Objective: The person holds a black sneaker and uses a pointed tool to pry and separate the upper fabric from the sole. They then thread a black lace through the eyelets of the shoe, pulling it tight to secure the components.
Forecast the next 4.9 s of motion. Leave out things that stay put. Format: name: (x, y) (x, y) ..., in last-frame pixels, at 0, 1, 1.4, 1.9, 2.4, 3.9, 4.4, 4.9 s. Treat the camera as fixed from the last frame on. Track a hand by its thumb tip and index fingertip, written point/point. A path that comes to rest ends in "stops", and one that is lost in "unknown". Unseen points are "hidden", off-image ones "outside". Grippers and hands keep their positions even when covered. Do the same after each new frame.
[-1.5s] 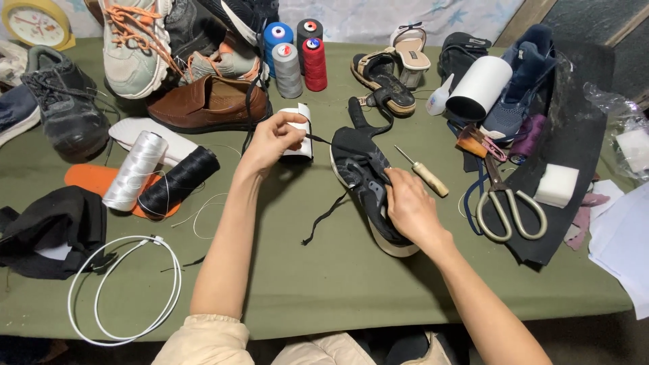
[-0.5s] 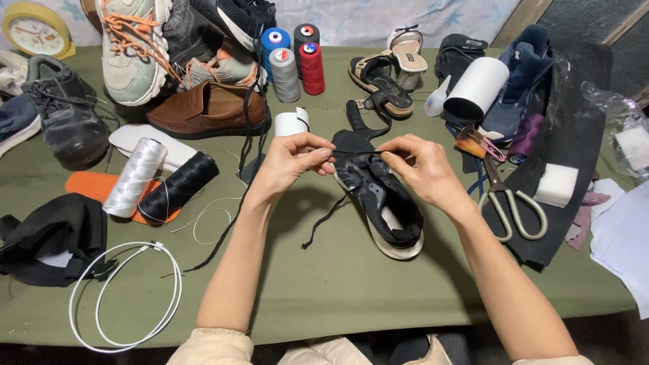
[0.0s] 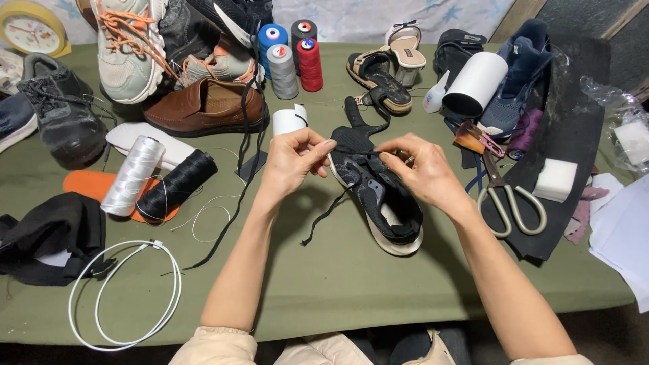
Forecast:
black sneaker with white sole: (376, 191) (376, 189) (376, 189) (374, 189) (376, 186) (371, 147) (370, 146) (375, 148)
black sneaker lace: (352, 153) (333, 169) (330, 169) (326, 209) (320, 208) (340, 195) stops
left hand: (333, 143)/(332, 147) (331, 175)/(332, 171) (327, 146)/(334, 161) (349, 163)/(321, 156) (349, 152)/(333, 145) (352, 122)/(327, 97) (353, 122)/(327, 98) (358, 124)/(333, 98)

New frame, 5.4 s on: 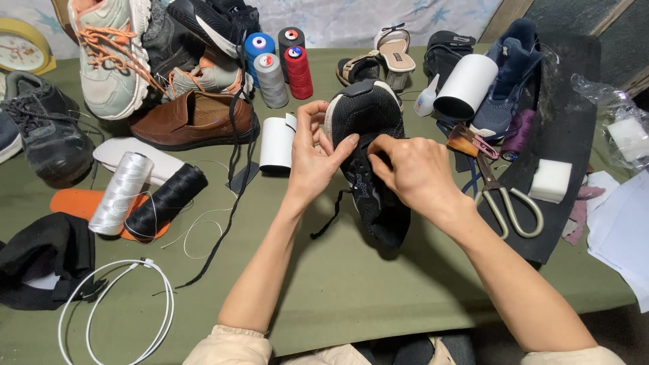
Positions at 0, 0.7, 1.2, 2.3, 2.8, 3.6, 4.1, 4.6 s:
black sneaker lace: (337, 208) (337, 209) (338, 209) (341, 213) (343, 212) (349, 212) (350, 207) (341, 210)
left hand: (355, 138)/(328, 109) (355, 138)/(328, 110) (357, 142)/(332, 112) (357, 148)/(335, 116) (359, 145)/(338, 113) (363, 138)/(340, 109) (368, 147)/(330, 118) (345, 155)/(340, 151)
right hand: (374, 155)/(374, 155) (383, 162)/(375, 156) (374, 155)/(370, 156) (373, 173)/(361, 177) (374, 181)/(360, 180) (378, 173)/(370, 171) (379, 163)/(373, 160) (366, 157)/(356, 149)

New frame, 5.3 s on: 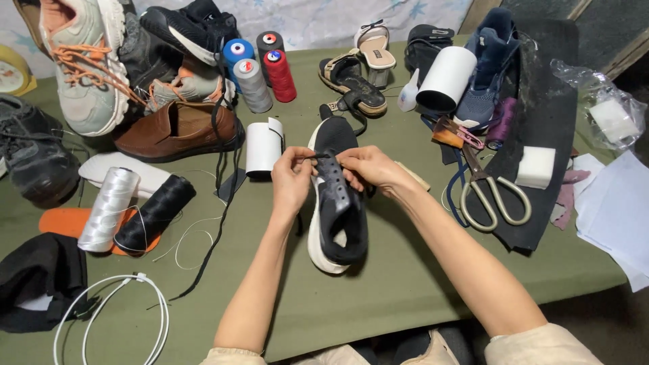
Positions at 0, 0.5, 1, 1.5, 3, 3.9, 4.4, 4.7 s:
black sneaker with white sole: (336, 195) (333, 199) (335, 197) (335, 200) (329, 203) stops
awl with wooden handle: (416, 177) (416, 177) (416, 177) (416, 177) (347, 184) (322, 181) (326, 182) (333, 176)
black sneaker lace: (322, 157) (330, 165) (361, 171) (361, 171) (323, 167) (317, 169) stops
left hand: (306, 163)/(313, 154) (321, 165)/(318, 168) (329, 170)/(314, 168) (303, 174)/(303, 185) (296, 178)/(299, 179) (295, 179)/(295, 182) (301, 184)/(300, 178) (302, 183)/(303, 179)
right hand: (343, 161)/(337, 161) (350, 174)/(341, 168) (412, 181)/(404, 173) (490, 182)/(500, 181) (358, 191)/(353, 180) (332, 188)/(329, 178) (340, 185)/(337, 178) (352, 180)/(341, 173)

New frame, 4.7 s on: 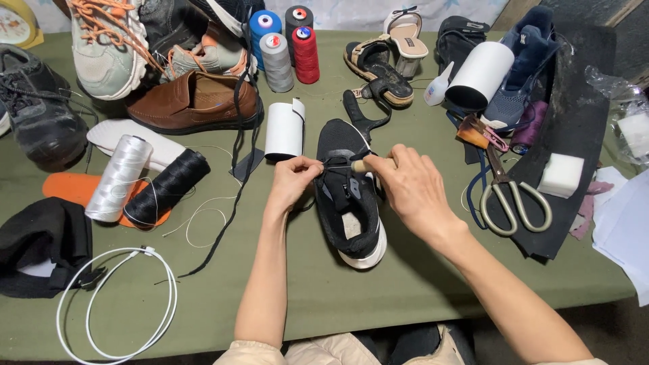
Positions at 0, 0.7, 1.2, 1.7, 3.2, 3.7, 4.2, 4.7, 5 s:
awl with wooden handle: (361, 165) (403, 163) (415, 173) (406, 137) (333, 150) (329, 149) (357, 183) (353, 178) (348, 176)
black sneaker lace: (340, 158) (347, 154) (347, 155) (358, 154) (301, 208) (298, 209) (343, 158) stops
right hand: (381, 171)/(368, 163) (382, 175)/(388, 164) (395, 184)/(399, 175) (381, 152)/(385, 149) (327, 165)/(332, 162) (324, 164)/(329, 150) (365, 191)/(355, 176) (359, 188)/(350, 172) (356, 186)/(345, 171)

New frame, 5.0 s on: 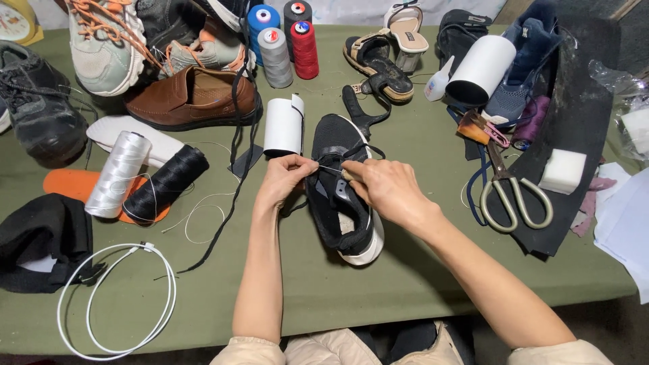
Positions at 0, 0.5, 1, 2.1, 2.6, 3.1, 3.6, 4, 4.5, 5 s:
black sneaker with white sole: (343, 189) (348, 190) (348, 190) (343, 179) (371, 143) (368, 144) (359, 146) (367, 148) (361, 147) (363, 172)
awl with wooden handle: (347, 173) (352, 172) (349, 170) (323, 181) (353, 164) (348, 173) (355, 179) (384, 173) (389, 181) (376, 176)
black sneaker lace: (342, 153) (343, 156) (338, 158) (354, 154) (391, 134) (382, 131) (375, 129) (382, 140) (376, 133) (367, 140)
left hand: (313, 167)/(314, 166) (316, 169)/(319, 162) (317, 169)/(318, 163) (315, 172)/(312, 160) (335, 137)/(343, 123) (334, 141)/(335, 128) (323, 140)/(325, 133) (333, 144)/(335, 134) (333, 151)/(333, 134) (335, 159)/(335, 147)
right hand: (354, 183)/(344, 168) (350, 179)/(345, 172) (352, 174)/(345, 171) (332, 216)/(327, 184) (361, 206)/(357, 160) (351, 205)/(353, 161) (368, 202)/(360, 168) (404, 178)/(380, 165) (398, 200)/(389, 165) (397, 206)/(374, 179)

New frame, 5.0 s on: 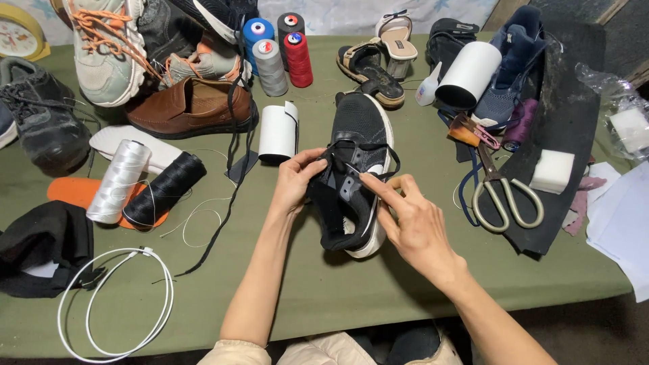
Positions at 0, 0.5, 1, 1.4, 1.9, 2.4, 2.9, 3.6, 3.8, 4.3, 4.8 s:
black sneaker with white sole: (354, 174) (348, 174) (347, 174) (346, 174) (344, 175) (342, 175) stops
awl with wooden handle: (363, 177) (356, 172) (353, 175) (361, 176) (353, 173) (351, 171) (338, 169) (346, 175) stops
black sneaker lace: (365, 147) (365, 147) (365, 147) (365, 147) (365, 147) (365, 147) (334, 140) (334, 141) (336, 141) (338, 140) (342, 143)
left hand: (327, 163)/(326, 151) (321, 163)/(320, 151) (321, 164)/(320, 152) (321, 163)/(320, 151) (319, 164)/(318, 152) (317, 162)/(316, 152) (303, 170)/(303, 163) (315, 167)/(315, 160) stops
right hand: (384, 206)/(361, 180) (376, 199)/(355, 174) (372, 200)/(353, 177) (384, 204)/(362, 180) (376, 198)/(353, 175) (376, 192)/(352, 174) (363, 191)/(337, 170) (361, 190)/(346, 168) (357, 186)/(342, 166) (361, 179)/(347, 176) (351, 191)/(346, 172)

